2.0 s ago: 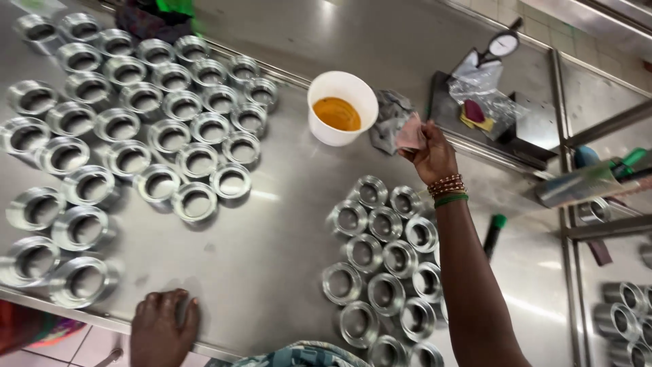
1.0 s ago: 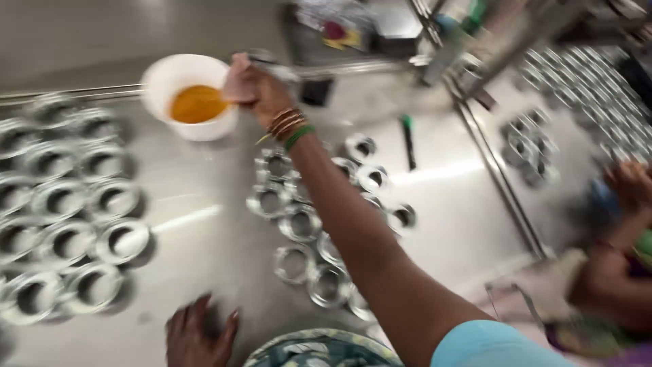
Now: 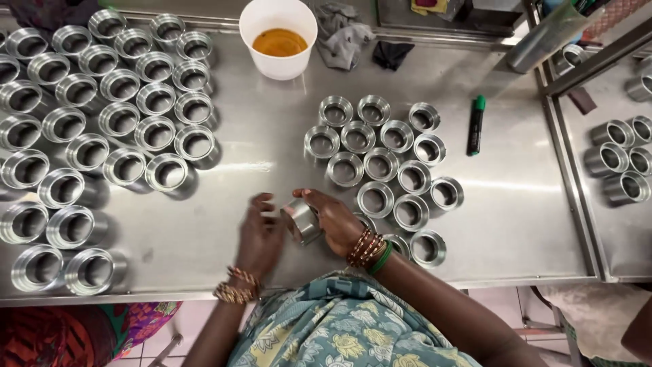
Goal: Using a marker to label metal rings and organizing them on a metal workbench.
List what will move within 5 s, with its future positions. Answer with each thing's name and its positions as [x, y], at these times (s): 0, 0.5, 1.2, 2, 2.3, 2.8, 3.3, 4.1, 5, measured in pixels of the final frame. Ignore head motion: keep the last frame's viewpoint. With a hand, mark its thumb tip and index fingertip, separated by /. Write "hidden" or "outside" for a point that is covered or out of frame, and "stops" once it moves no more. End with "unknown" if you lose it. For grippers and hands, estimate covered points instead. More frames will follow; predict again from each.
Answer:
small pink cloth: [380, 122] [409, 182] [396, 174] [382, 165] [390, 166] [402, 168] [352, 164] [427, 162] [419, 157]
shiny metal ring: [301, 220] [141, 220] stops
shiny metal ring: [322, 142] [322, 142] [300, 209] [198, 207] stops
shiny metal ring: [345, 169] [345, 169] [345, 169] [327, 172] [320, 193] [278, 159] [229, 119] stops
shiny metal ring: [335, 110] [335, 110] [335, 110] [335, 110] [335, 110] [335, 110] [319, 161] [235, 151] [235, 151]
shiny metal ring: [358, 137] [358, 137] [358, 137] [358, 137] [358, 137] [358, 137] [358, 137] [358, 137] [331, 184]
left hand: [294, 212]/[275, 198] [287, 173]/[272, 136] [308, 220]/[293, 195] [340, 196]/[322, 153] [319, 207]/[322, 182] [287, 167]/[281, 133] [317, 176]/[325, 146] [309, 176]/[299, 133] [332, 184]/[313, 166]
right hand: [307, 193]/[290, 196] [418, 173]/[412, 162] [306, 190]/[294, 188] [390, 155]/[385, 148] [330, 167]/[316, 171] [408, 155]/[400, 145] [364, 149]/[353, 140] [443, 143]/[431, 135] [338, 159]/[322, 162]

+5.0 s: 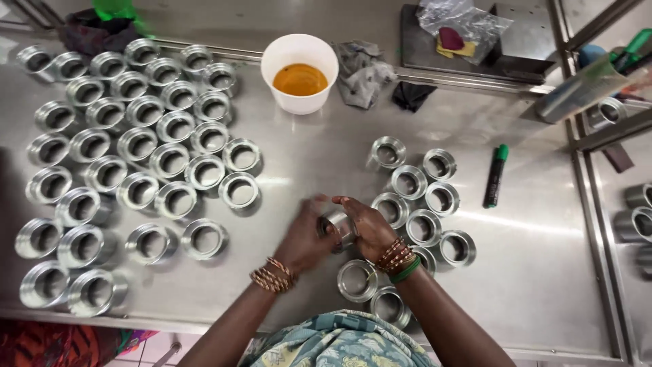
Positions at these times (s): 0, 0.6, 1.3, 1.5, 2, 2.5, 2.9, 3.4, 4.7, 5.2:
small pink cloth: [429, 205] [424, 201] [418, 190] [416, 187] [376, 185] [384, 199] [391, 210] [359, 210] [385, 211] [368, 235]
shiny metal ring: [337, 225] [297, 130] stops
shiny metal ring: [387, 153] [388, 160] [352, 208] [308, 191] [284, 176] stops
shiny metal ring: [409, 182] [409, 182] [409, 182] [409, 182] [326, 195] [336, 226] [271, 225] [244, 241] stops
shiny metal ring: [389, 210] [389, 210] [389, 210] [389, 210] [389, 210] [389, 210] [389, 210] [324, 216] [288, 225] [288, 225]
shiny metal ring: [382, 250] [382, 250] [382, 250] [382, 250] [382, 250] [382, 250] [382, 250] [382, 250] [360, 214] [376, 236]
left hand: [339, 223]/[323, 203] [381, 181]/[389, 144] [359, 228]/[345, 194] [309, 217]/[312, 182] [331, 221]/[326, 182] [320, 216]/[305, 216] [292, 241]/[289, 208] [329, 239]/[326, 201] [356, 238]/[360, 196] [378, 248]/[364, 207]
right hand: [347, 200]/[333, 200] [437, 197]/[439, 179] [360, 196]/[351, 190] [403, 181]/[405, 163] [383, 172]/[380, 161] [343, 200]/[329, 198] [396, 194]/[390, 182] [363, 195]/[362, 185] [388, 206]/[386, 192] [383, 219]/[370, 212]

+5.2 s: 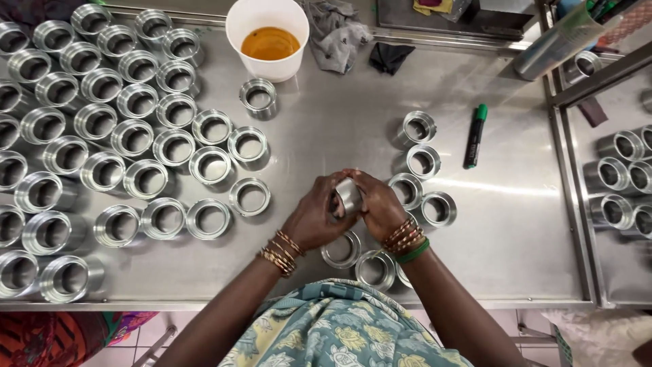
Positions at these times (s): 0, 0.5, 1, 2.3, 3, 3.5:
small pink cloth: [344, 197] [325, 225] hidden hidden [375, 192] hidden
shiny metal ring: [346, 196] [291, 133] stops
shiny metal ring: [340, 249] [340, 249] [334, 225] [224, 260] stops
shiny metal ring: [399, 221] [399, 221] [399, 221] [338, 219] [264, 232] [264, 232]
shiny metal ring: [404, 191] [404, 191] [404, 191] [404, 191] [404, 191] [345, 208]
left hand: [354, 209]/[337, 169] [307, 224]/[316, 185] [320, 240]/[328, 217] [333, 232]/[337, 206] [312, 239]/[309, 195] [341, 234]/[351, 195]
right hand: [358, 180]/[344, 173] [332, 215]/[323, 204] [339, 204]/[329, 192] [348, 195]/[333, 190] [378, 181]/[380, 161] [355, 193]/[345, 182]

